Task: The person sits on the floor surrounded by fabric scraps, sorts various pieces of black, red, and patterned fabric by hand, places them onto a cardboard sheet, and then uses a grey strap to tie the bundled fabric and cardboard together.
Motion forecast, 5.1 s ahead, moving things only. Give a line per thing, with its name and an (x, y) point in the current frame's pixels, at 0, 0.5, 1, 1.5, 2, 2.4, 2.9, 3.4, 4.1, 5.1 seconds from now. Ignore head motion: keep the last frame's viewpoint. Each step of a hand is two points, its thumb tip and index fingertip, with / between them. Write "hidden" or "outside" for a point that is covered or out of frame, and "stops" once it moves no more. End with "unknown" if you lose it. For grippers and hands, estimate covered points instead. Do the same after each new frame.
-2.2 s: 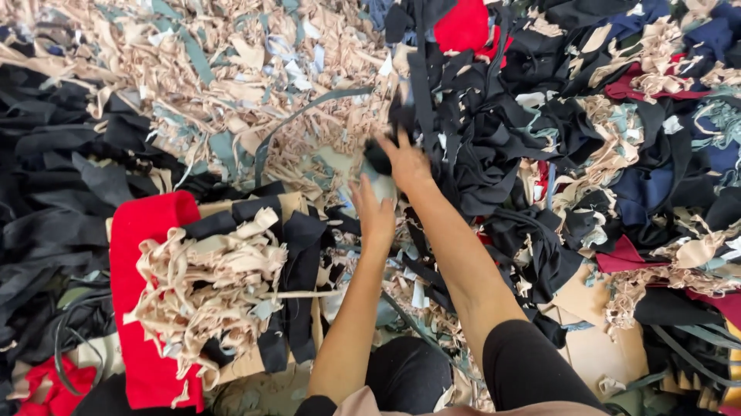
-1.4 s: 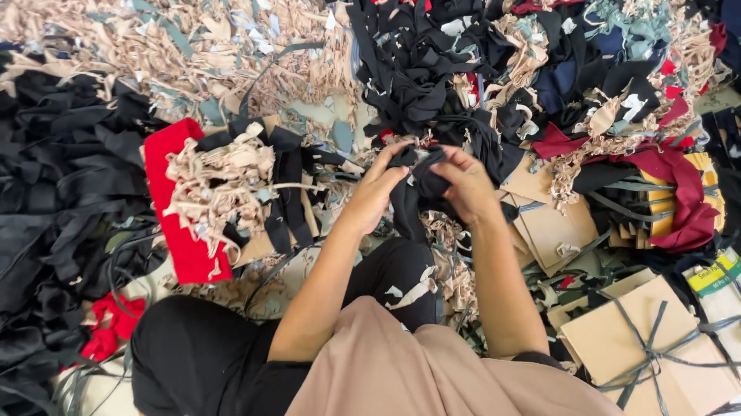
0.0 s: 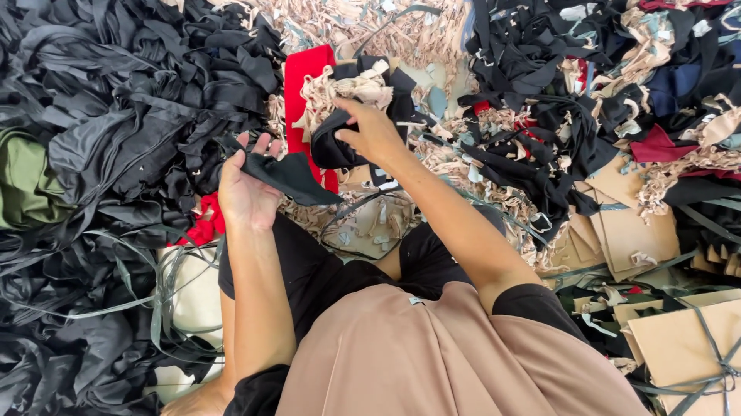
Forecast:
black fabric piece: (332, 141) (366, 144) (366, 144) (331, 137) (319, 117) (341, 157) (352, 140) stops
pointed charcoal fabric scrap: (284, 176) (331, 186) (346, 112) (343, 107) stops
left hand: (242, 152)/(245, 136) (305, 159)/(302, 130) (303, 163)/(287, 142) (310, 167)/(310, 150) (312, 158)/(294, 129) (304, 163)/(300, 136) (294, 139)/(275, 115) (326, 140)/(305, 117) (333, 148)/(310, 117) (344, 171)/(328, 121)
right hand: (338, 135)/(333, 102) (337, 192)/(334, 174) (379, 92)/(382, 63) (355, 139)/(354, 137) (343, 88)/(333, 88) (365, 167)/(357, 138) (328, 130)/(320, 112) (330, 121)/(327, 108) (363, 149)/(353, 118) (430, 104)/(426, 95)

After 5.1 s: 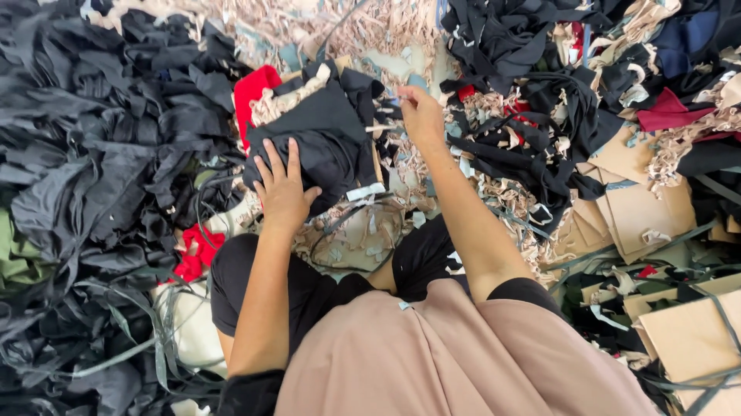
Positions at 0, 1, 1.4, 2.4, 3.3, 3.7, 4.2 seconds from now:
left hand: (317, 191)/(290, 142) (317, 188)/(285, 136) (318, 177)/(290, 128) (310, 172)/(288, 137) (322, 174)/(299, 135) (385, 170)/(369, 120) (606, 216)/(600, 205)
right hand: (401, 101)/(396, 91) (350, 83)/(356, 78) (378, 96)/(375, 79) (356, 128)/(342, 121) (376, 91)/(371, 91) (458, 168)/(454, 157) (599, 245)/(590, 241)

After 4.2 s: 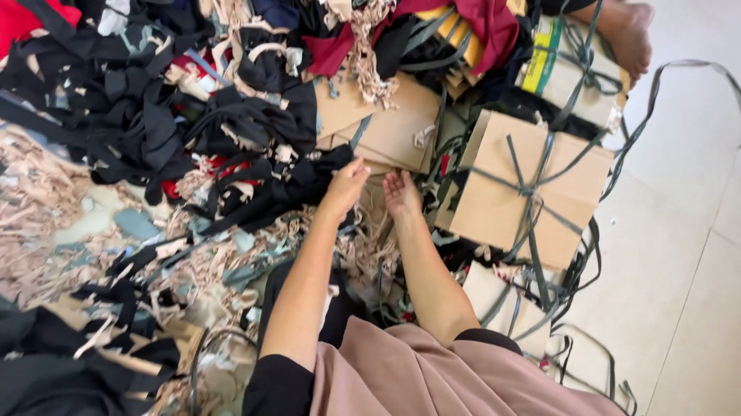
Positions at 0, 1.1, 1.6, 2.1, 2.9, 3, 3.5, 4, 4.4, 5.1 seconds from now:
square brown cardboard sheet: (376, 156) (333, 223) (350, 201) (251, 312) outside outside outside stops
left hand: (369, 168)/(363, 158) (298, 265)/(298, 254) (264, 272)/(256, 254) (215, 394)/(206, 357) outside outside outside outside outside outside
right hand: (404, 171)/(398, 173) (343, 274)/(323, 287) (373, 240)/(377, 242) (329, 340)/(327, 324) outside outside outside outside outside outside

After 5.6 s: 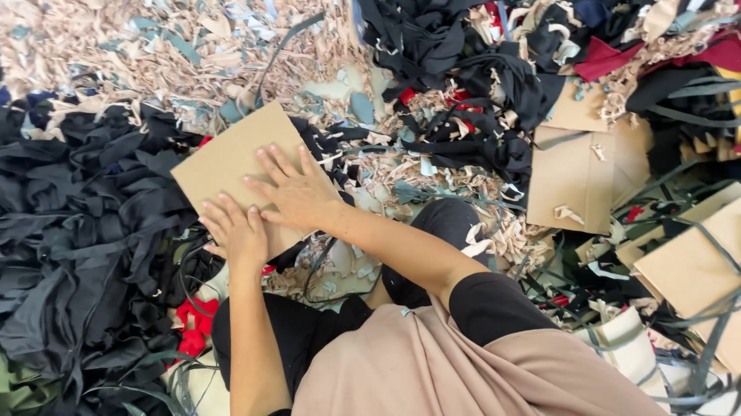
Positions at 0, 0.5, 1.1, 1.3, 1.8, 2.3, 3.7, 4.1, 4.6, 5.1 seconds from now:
square brown cardboard sheet: (249, 183) (276, 169) (255, 181) stops
grey plastic strap: (446, 196) (446, 196) (446, 196) (446, 196) (446, 196) hidden hidden hidden (354, 147) (371, 86)
bunch of long black fabric strips: (475, 150) (475, 150) (475, 150) (475, 150) (475, 150) (475, 150) (485, 182) (482, 166) stops
left hand: (252, 209)/(222, 197) (310, 179)/(283, 163) (250, 229)/(217, 213) (239, 236)/(207, 221) (257, 229)/(239, 213) (375, 164)/(354, 131) (453, 236)/(457, 231) (421, 244)/(424, 223) (280, 220)/(258, 195) (281, 209)/(254, 187)
right hand: (262, 216)/(248, 181) (315, 195)/(306, 165) (307, 170)/(313, 152) (301, 170)/(314, 146) (255, 228)/(237, 195) (364, 160)/(355, 120) (520, 143)/(525, 137) (385, 187)/(379, 185) (364, 135)/(360, 138) (332, 80)/(329, 103)

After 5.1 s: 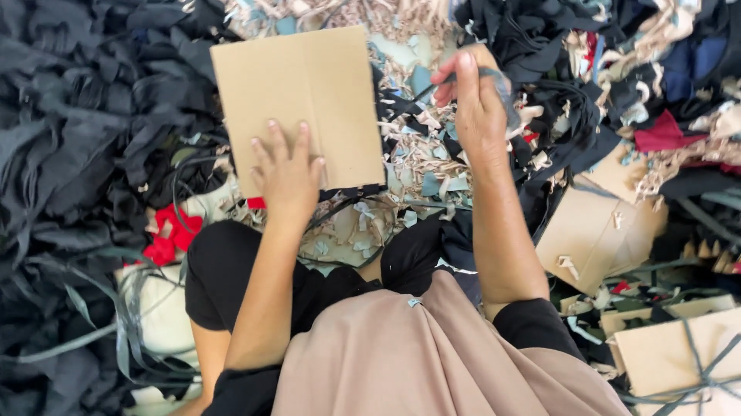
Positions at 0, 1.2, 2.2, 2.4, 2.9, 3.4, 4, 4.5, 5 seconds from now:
grey plastic strap: (486, 76) (174, 152) (128, 127) (160, 177) (289, 103) (290, 79) (302, 113) (314, 108) (322, 103)
left hand: (322, 157)/(301, 122) (296, 181)/(293, 149) (270, 124)/(246, 95) (263, 126)/(253, 113) (249, 111)/(253, 113) (255, 116)/(261, 117) (271, 114)/(279, 112) (279, 90)/(285, 91) (282, 92)/(287, 90)
right hand: (466, 53)/(442, 74) (152, 159)/(163, 167) (108, 144)/(146, 121) (132, 197)/(162, 173) (323, 105)/(321, 96) (328, 89)/(325, 101) (338, 69)/(343, 52) (370, 172)/(381, 148) (391, 113)/(393, 109)

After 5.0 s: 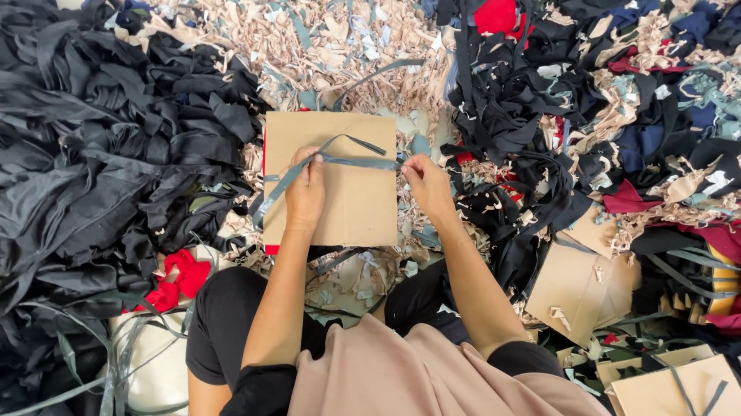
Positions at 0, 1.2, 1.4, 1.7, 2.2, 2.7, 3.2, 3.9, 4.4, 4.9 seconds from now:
grey plastic strap: (342, 161) (328, 161) (336, 160) (329, 168) (336, 164) (327, 162) (332, 161) (299, 158) (305, 170) (328, 167)
left hand: (316, 152)/(319, 150) (308, 166)/(321, 163) (280, 175)/(290, 173) (268, 178)/(287, 180) (281, 198)/(291, 217) (268, 188)/(275, 199) (317, 182)/(318, 163) (239, 149)/(244, 127) (280, 198)/(278, 211) (323, 174)/(327, 177)
right hand: (404, 170)/(405, 167) (344, 143)/(345, 148) (382, 138)/(381, 148) (393, 120)/(383, 135) (377, 98)/(382, 112) (385, 98)/(388, 116) (357, 143)/(371, 112) (330, 161)/(333, 159) (334, 157)/(340, 156) (337, 161)/(344, 163)

